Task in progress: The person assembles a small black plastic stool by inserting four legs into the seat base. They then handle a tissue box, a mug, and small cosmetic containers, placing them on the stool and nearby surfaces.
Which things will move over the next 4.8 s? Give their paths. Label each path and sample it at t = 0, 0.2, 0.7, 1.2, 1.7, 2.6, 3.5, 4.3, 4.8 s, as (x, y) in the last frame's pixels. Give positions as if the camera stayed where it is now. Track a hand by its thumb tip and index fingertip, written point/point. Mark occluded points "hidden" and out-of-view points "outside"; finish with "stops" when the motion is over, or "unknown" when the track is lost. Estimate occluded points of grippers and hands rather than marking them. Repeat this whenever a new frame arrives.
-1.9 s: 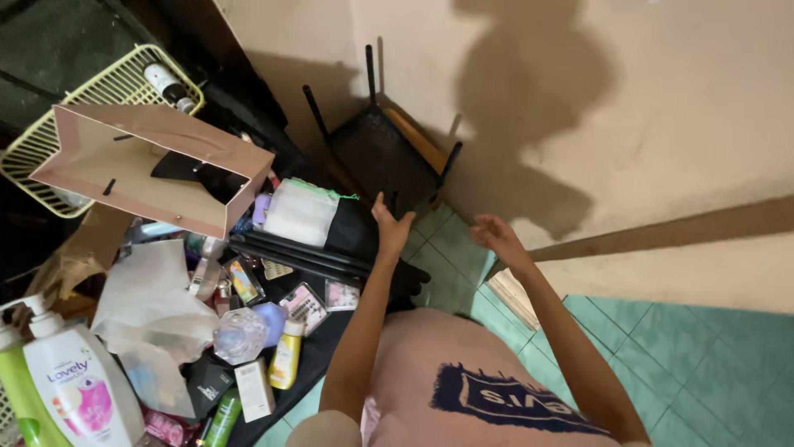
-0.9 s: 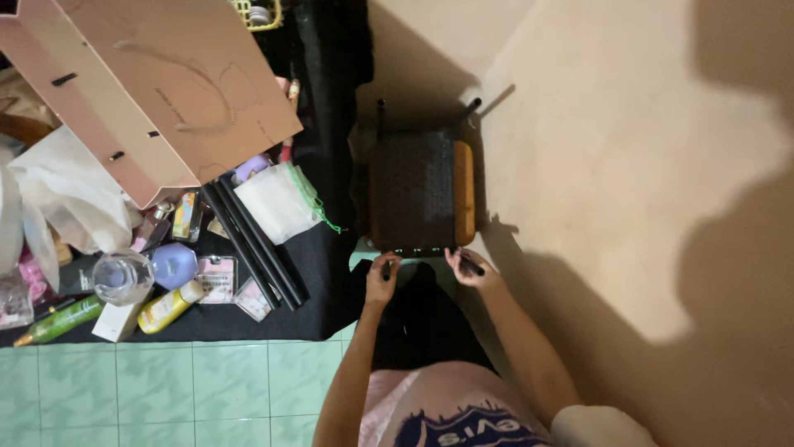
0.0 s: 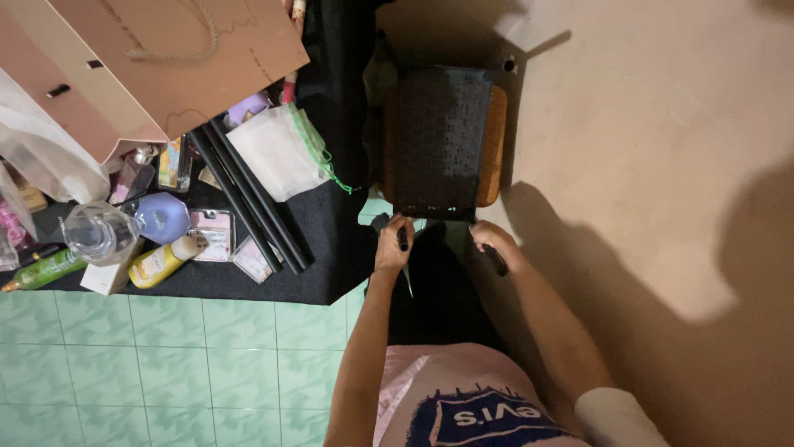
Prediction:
black perforated plastic tray: (440, 143) (442, 146) (443, 142) (437, 145) (456, 146) (453, 142) (370, 125) (337, 148) (332, 150)
black plastic leg tube: (491, 255) (491, 258) (483, 250) (493, 250) (500, 270) (515, 288) (484, 314) (384, 344) (381, 341)
black plastic leg tube: (402, 236) (403, 237) (404, 243) (403, 240) (413, 248) (438, 212) (500, 200) (481, 216) (485, 213)
black plastic leg tube: (502, 68) (506, 72) (513, 76) (504, 62) (524, 87) (511, 20) (522, 120) (472, 206) (487, 224)
black plastic leg tube: (387, 52) (393, 54) (397, 49) (392, 55) (411, 49) (598, 94) outside (550, 70) (541, 76)
left hand: (409, 220)/(409, 227) (410, 221)/(409, 228) (411, 225)/(412, 231) (412, 230)/(409, 237) (417, 240)/(417, 244) (424, 221)/(412, 221) (380, 229)/(346, 222) (323, 219)/(292, 212) (323, 222)/(296, 213)
right hand: (453, 223)/(462, 240) (468, 246)/(475, 254) (476, 230)/(476, 238) (469, 213)/(480, 225) (477, 245)/(474, 249) (465, 260)/(473, 274) (444, 285)/(427, 271) (355, 303)/(375, 289) (364, 305)/(380, 281)

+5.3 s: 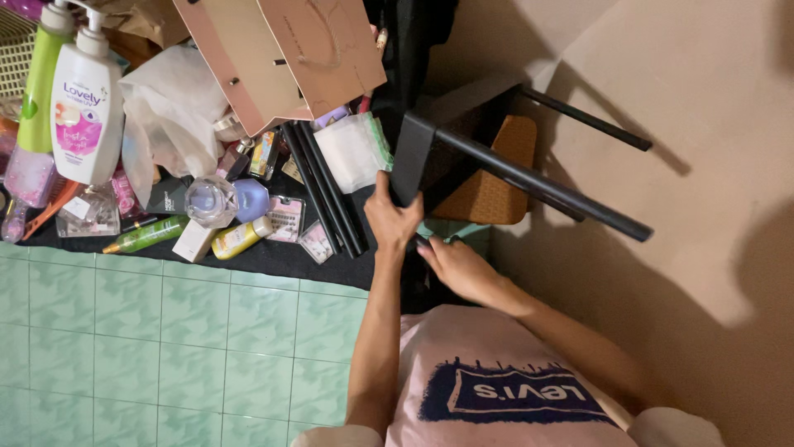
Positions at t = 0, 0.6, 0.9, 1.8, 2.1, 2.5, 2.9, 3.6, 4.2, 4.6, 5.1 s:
black perforated plastic tray: (449, 139) (419, 181) (420, 218) (279, 282) (210, 267) (149, 239) (130, 233) (132, 214) (119, 216) (109, 222) (117, 218)
black plastic leg tube: (465, 273) (497, 263) (542, 297) (434, 274) (357, 245) (303, 178) hidden hidden hidden hidden hidden
black plastic leg tube: (543, 184) (473, 156) (368, 194) (77, 310) outside outside outside outside outside outside outside
black plastic leg tube: (558, 205) (565, 215) (627, 229) (489, 328) (399, 228) (328, 174) (299, 182) (293, 227) (313, 216) (249, 267) (301, 225)
black plastic leg tube: (586, 118) (580, 110) (597, 82) (385, 94) (224, 62) (124, 18) outside outside (134, 8) (126, 14) (125, 7)
left hand: (409, 186)/(389, 177) (382, 217)/(352, 196) (360, 267)/(337, 240) (186, 358)/(185, 317) (117, 351)/(126, 320) (63, 331)/(74, 296) (36, 320)/(42, 275) (35, 298)/(41, 248) (30, 290)/(33, 242) (5, 294)/(16, 242) (20, 294)/(27, 244)
right hand: (421, 253)/(432, 252) (477, 240)/(475, 229) (517, 282)/(505, 262) (438, 265)/(433, 227) (349, 222)/(358, 191) (286, 156)/(286, 138) (264, 148)/(264, 126) (238, 182)/(257, 225) (262, 181)/(264, 207) (184, 242)/(241, 261) (239, 191)/(270, 229)

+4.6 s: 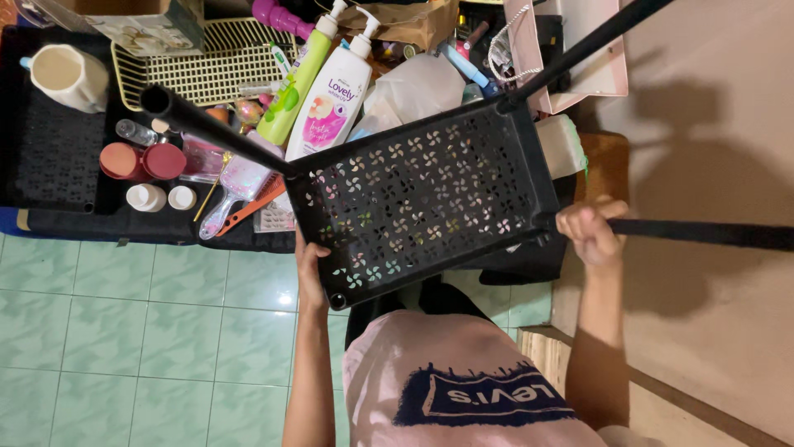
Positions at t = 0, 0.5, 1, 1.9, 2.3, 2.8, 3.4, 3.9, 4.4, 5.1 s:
black perforated plastic tray: (419, 201) (425, 198) (436, 205) (460, 190) (530, 206) (672, 225) (749, 230) outside outside outside
black plastic leg tube: (217, 132) (235, 136) (261, 130) (305, 40) (432, 9) (676, 137) outside outside outside outside
black plastic leg tube: (689, 231) (687, 210) (692, 189) (714, 237) (759, 361) outside (599, 343) (645, 375) (709, 386) (651, 391)
black plastic leg tube: (583, 50) (578, 45) (570, 49) (644, 65) (789, 156) outside (686, 339) (717, 354) (748, 371) (706, 341)
left hand: (323, 251)/(316, 209) (334, 253)/(320, 212) (344, 258)/(329, 217) (312, 231)/(331, 202) (345, 301)/(369, 222) (642, 340)/(625, 261) (655, 294)/(689, 239) (687, 280)/(742, 250) (704, 264)/(750, 229) (695, 274)/(742, 252)
right hand: (596, 213)/(602, 237) (606, 184)/(597, 219) (606, 180)/(585, 197) (661, 236)/(653, 228) outside/(743, 359) (692, 429)/(653, 408) (594, 308)/(576, 315) (633, 306)/(637, 299) (663, 302)/(679, 291) (653, 303)/(638, 321)

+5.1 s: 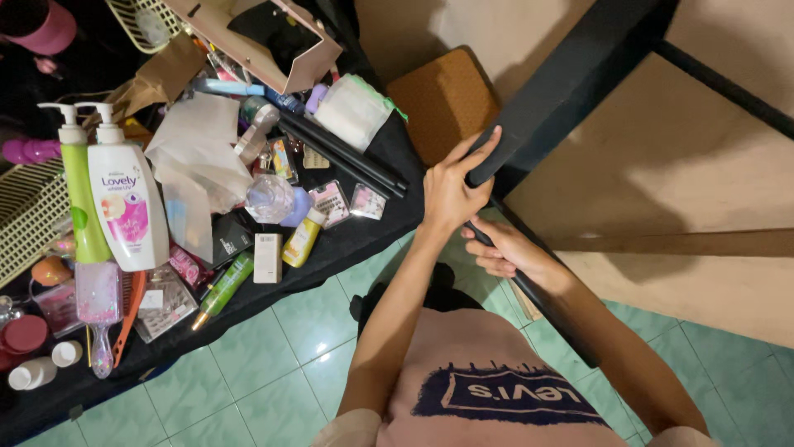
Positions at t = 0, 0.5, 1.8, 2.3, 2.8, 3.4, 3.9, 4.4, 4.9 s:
black perforated plastic tray: (568, 87) (568, 93) (469, 86) (458, 102) (451, 105) (421, 115) (498, 185) (493, 224) (485, 190)
black plastic leg tube: (726, 89) (729, 104) outside outside outside outside (651, 46) (668, 299) (544, 296)
black plastic leg tube: (536, 296) (541, 295) (321, 152) (330, 170) (312, 162) (316, 180) stops
black plastic leg tube: (527, 233) (555, 264) (636, 186) (599, 218) (596, 220) (615, 213) (701, 227) (613, 206) (555, 282)
left hand: (484, 175)/(498, 135) (489, 179)/(501, 138) (419, 187)/(390, 142) (410, 200)/(379, 144) (406, 201)/(377, 147) (381, 207)/(352, 156) (431, 185)/(433, 155) (496, 264)/(446, 202) (455, 211)/(434, 183)
right hand: (474, 221)/(472, 244) (476, 233)/(491, 235) (376, 193)/(366, 164) (330, 164)/(315, 144) (328, 173)/(312, 146) (570, 245)/(560, 217) (653, 263)/(606, 268) (596, 206)/(567, 212) (541, 239)/(513, 230)

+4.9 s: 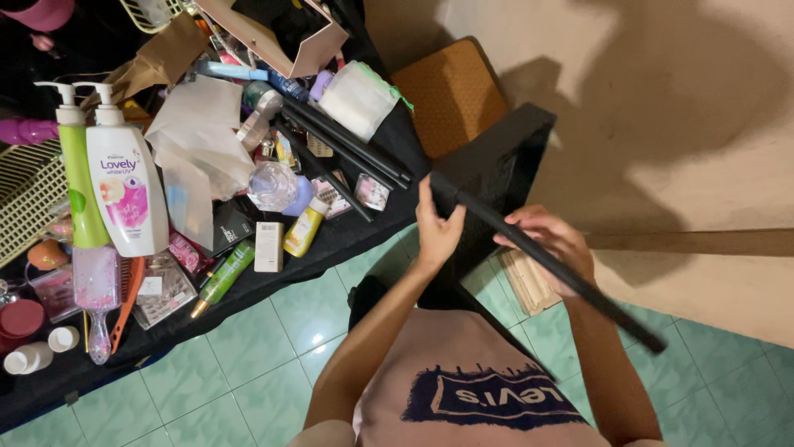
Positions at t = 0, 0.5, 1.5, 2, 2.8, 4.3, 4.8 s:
black perforated plastic tray: (490, 180) (529, 164) (526, 161) (536, 161) (527, 167) (461, 219) (439, 220)
black plastic leg tube: (547, 285) (466, 282) (476, 279) (482, 278) (478, 280) hidden hidden
black plastic leg tube: (558, 271) (540, 287) (552, 271) (554, 275) (545, 270) (328, 119) (314, 130)
left hand: (461, 201)/(440, 172) (485, 188)/(473, 154) (492, 185)/(475, 168) (494, 177)/(480, 164) (476, 183)/(467, 164) (421, 252)/(410, 239) (411, 259)/(392, 237)
right hand: (545, 228)/(518, 219) (498, 189)/(493, 210) (493, 199)/(497, 206) (501, 195)/(498, 210) (492, 199)/(482, 215) (391, 124)/(393, 121) (370, 151)/(363, 137)

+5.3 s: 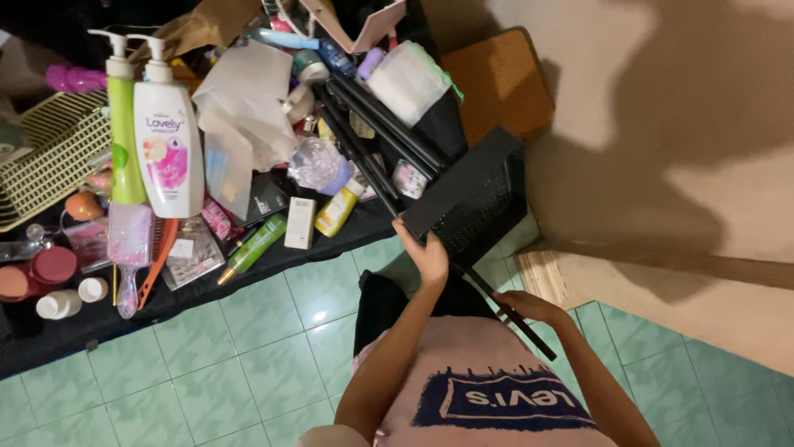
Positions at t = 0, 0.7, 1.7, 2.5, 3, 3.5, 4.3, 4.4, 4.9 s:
black perforated plastic tray: (474, 201) (500, 154) (467, 125) (471, 123) (471, 112) (421, 79) (306, 265) (303, 269) (300, 268)
black plastic leg tube: (511, 317) (562, 305) (529, 277) (531, 283) (539, 285) (521, 273) (368, 130) (361, 129) (360, 130)
left hand: (428, 226)/(413, 214) (436, 197)/(435, 194) (487, 161)/(471, 157) (490, 162)/(471, 158) (493, 160)/(474, 155) (458, 142)/(433, 140) (334, 329)/(325, 316) (329, 336)/(317, 319) (318, 343)/(294, 317)
right hand: (497, 292)/(498, 301) (543, 250)/(529, 262) (508, 208)/(504, 226) (508, 206)/(512, 212) (524, 203)/(508, 220) (506, 220)/(511, 229) (347, 119)/(354, 98) (333, 110)/(336, 89) (341, 114)/(329, 81)

